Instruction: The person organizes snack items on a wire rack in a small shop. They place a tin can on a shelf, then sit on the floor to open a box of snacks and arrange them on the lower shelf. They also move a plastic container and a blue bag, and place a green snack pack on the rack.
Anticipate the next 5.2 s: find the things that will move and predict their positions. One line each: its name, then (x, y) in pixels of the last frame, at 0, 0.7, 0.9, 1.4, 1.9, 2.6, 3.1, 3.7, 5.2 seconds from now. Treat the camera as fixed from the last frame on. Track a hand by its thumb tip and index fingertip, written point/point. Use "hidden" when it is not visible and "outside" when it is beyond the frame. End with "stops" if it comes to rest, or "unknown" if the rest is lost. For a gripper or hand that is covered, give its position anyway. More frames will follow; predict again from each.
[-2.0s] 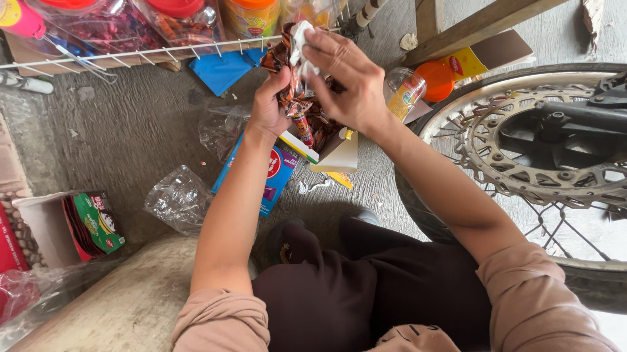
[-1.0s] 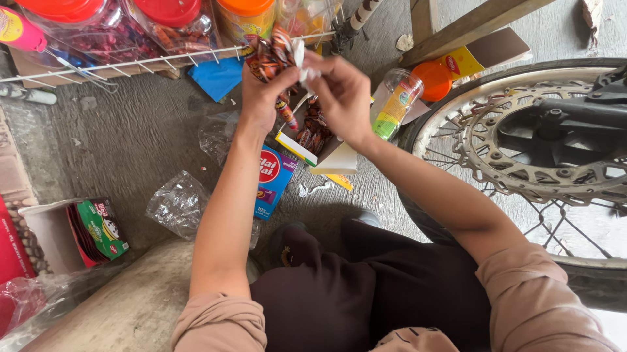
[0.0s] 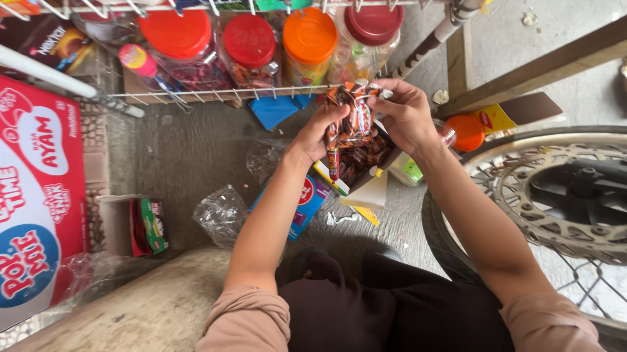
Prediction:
white tissue: (385, 94) (353, 101) (340, 121) (382, 128) (391, 140) (402, 154) (406, 128) (383, 88) hidden
red sausage stick: (333, 149) (339, 154) (339, 155) (338, 158) (343, 145) (328, 156) (338, 140) (346, 151) (351, 146)
bunch of orange-brown snack packets: (355, 112) (331, 97) (333, 94) (346, 118) (359, 135) (357, 153) hidden hidden hidden
left hand: (344, 109)/(361, 107) (327, 104)/(345, 94) (317, 97)/(344, 87) (339, 118)/(363, 102) (374, 143)/(358, 122) (363, 144)/(343, 132) (369, 126)/(361, 110) (342, 102)/(355, 110) (367, 163)/(354, 143)
right hand: (372, 99)/(371, 87) (359, 137)/(341, 120) (350, 154)/(332, 141) (395, 116)/(378, 113) (366, 159)/(372, 129) (393, 138)/(390, 136) (390, 104)/(388, 97) (396, 97)/(395, 77) (370, 167)/(387, 160)

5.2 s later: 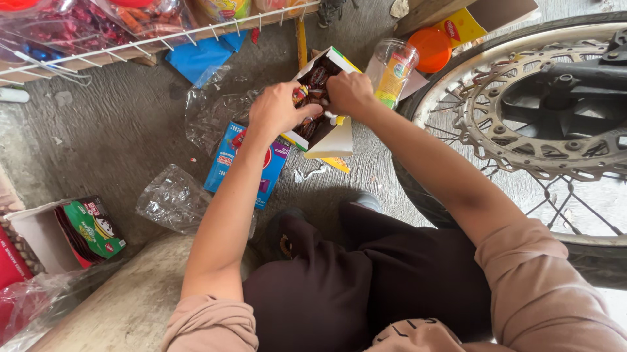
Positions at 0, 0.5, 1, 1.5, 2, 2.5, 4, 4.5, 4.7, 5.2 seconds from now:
white tissue: hidden hidden (328, 78) (321, 11) (264, 24) (303, 10) (248, 68) (235, 46) (277, 24) hidden
red sausage stick: (298, 95) (292, 84) (272, 95) (281, 111) (285, 114) (277, 112) hidden hidden (236, 45) (315, 98)
orange-brown snack packet: hidden hidden (288, 53) (284, 59) (282, 66) (283, 63) (238, 45) (266, 41) (268, 68) (321, 96)
left hand: (319, 111)/(301, 90) (306, 93)/(291, 80) (257, 40)/(294, 49) (250, 43)/(295, 44) (251, 37)/(286, 59) (250, 39)/(294, 36) (190, 47)/(253, 34) (223, 78)/(251, 29) (245, 57)/(264, 35) (332, 109)/(317, 93)
right hand: (327, 113)/(343, 101) (331, 107)/(338, 94) (317, 70)/(320, 55) (334, 13)/(327, 4) (304, 51)/(274, 27) (337, 27)/(306, 4) (301, 99)/(261, 89) (308, 88)/(263, 61) (327, 54)/(293, 32) (332, 103)/(328, 91)

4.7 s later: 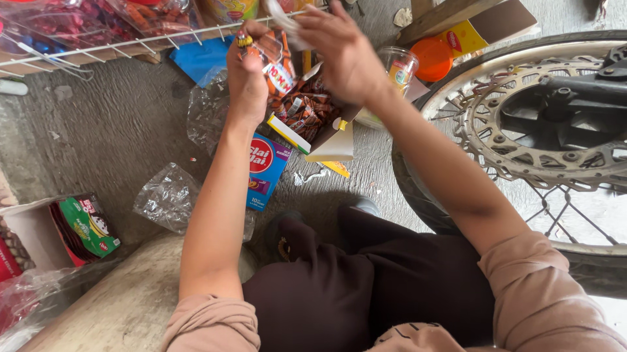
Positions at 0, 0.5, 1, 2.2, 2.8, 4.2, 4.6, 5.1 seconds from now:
white tissue: (285, 23) hidden hidden (348, 59) (256, 41) (363, 58) (371, 77) hidden
red sausage stick: (244, 43) (318, 100) (282, 122) (287, 104) (294, 115) (287, 104) (293, 116) (270, 77)
orange-brown snack packet: (275, 66) (324, 98) hidden hidden hidden hidden hidden hidden
orange-brown snack packet: hidden hidden hidden (282, 50) (272, 38) (304, 54) (327, 90) hidden
left hand: (253, 54)/(271, 34) (335, 110)/(320, 95) (313, 121)/(303, 102) (250, 43)/(283, 40) (231, 34)/(263, 9) (300, 39)/(295, 27) (300, 55)/(303, 61) (288, 83)/(272, 75)
right hand: (333, 55)/(300, 33) (334, 105)/(331, 93) (328, 98)/(315, 81) (331, 23)/(332, 15) (300, 88)/(266, 75) (365, 17)/(365, 23) (346, 54)/(352, 31) (344, 95)/(363, 71)

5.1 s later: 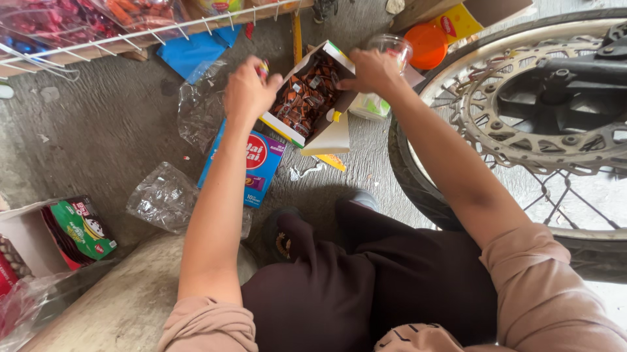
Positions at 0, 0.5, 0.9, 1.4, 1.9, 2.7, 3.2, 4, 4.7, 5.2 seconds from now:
white tissue: hidden hidden hidden (341, 38) outside hidden outside outside outside outside
open cardboard box of chocolate snacks: (311, 95) (312, 97) (305, 89) (244, 70) outside hidden hidden outside outside hidden
red sausage stick: (261, 71) (241, 126) (223, 112) (137, 107) (46, 98) hidden hidden hidden outside hidden
left hand: (280, 77)/(263, 69) (268, 104)/(267, 104) (257, 99)/(259, 93) (196, 94)/(186, 84) (119, 42)/(106, 39) unknown
right hand: (339, 88)/(358, 62) (358, 75)/(354, 69) (357, 60)/(348, 54) (314, 24)/(306, 18) outside unknown

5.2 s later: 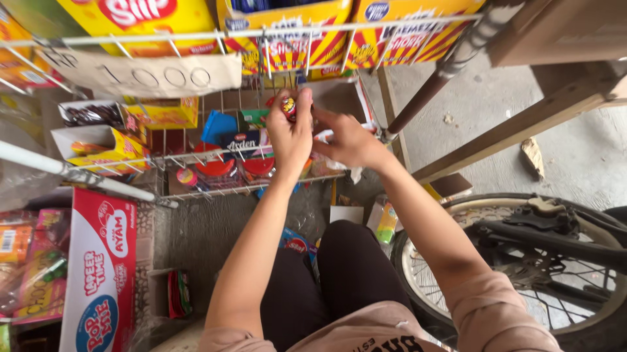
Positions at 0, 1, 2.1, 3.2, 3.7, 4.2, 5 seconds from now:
white tissue: (351, 171) outside hidden hidden hidden hidden hidden
red sausage stick: (289, 106) outside hidden hidden hidden hidden hidden
left hand: (307, 91)/(309, 103) outside unknown
right hand: (315, 147)/(308, 123) outside unknown

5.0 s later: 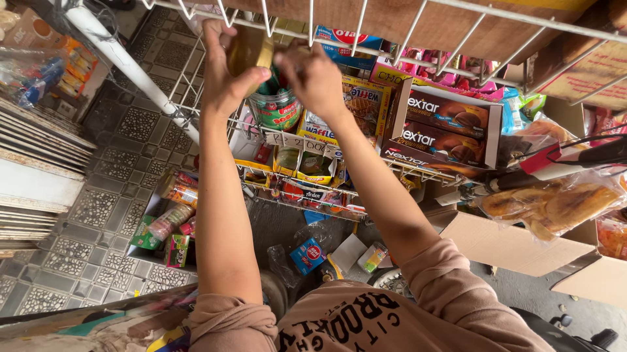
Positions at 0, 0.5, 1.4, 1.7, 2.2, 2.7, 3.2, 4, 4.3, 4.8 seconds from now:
white tissue: (312, 119) (320, 126) (387, 265) (361, 287) (347, 335) (379, 337) (395, 313) hidden hidden hidden
gold jar lid: (250, 57) (286, 65) hidden hidden hidden hidden hidden hidden hidden hidden
clear plastic jar with yellow-green label: (373, 256) (373, 256) (373, 256) (373, 256) (373, 256) (373, 256) (373, 256) (373, 256) (396, 262) (385, 257)
orange jar lid: (411, 257) (411, 257) (411, 257) (411, 257) (411, 257) (411, 257) (411, 257) (411, 257) (413, 259) (395, 251)
left hand: (264, 73)/(231, 29) (301, 89)/(290, 37) (364, 222)/(365, 219) (343, 274)/(336, 264) (333, 295)/(329, 288) (357, 304)/(354, 296) (376, 281)/(374, 275) (399, 271)/(397, 251) (397, 273)/(394, 248) (375, 262)/(383, 240)
right hand: (286, 61)/(288, 66) (330, 85)/(331, 70) (388, 232)/(386, 226) (369, 266)/(370, 260) (344, 310)/(345, 305) (378, 312)/(378, 308) (393, 290)/(394, 285) (410, 262)/(419, 257) (417, 263)/(424, 258) (394, 254)/(399, 248)

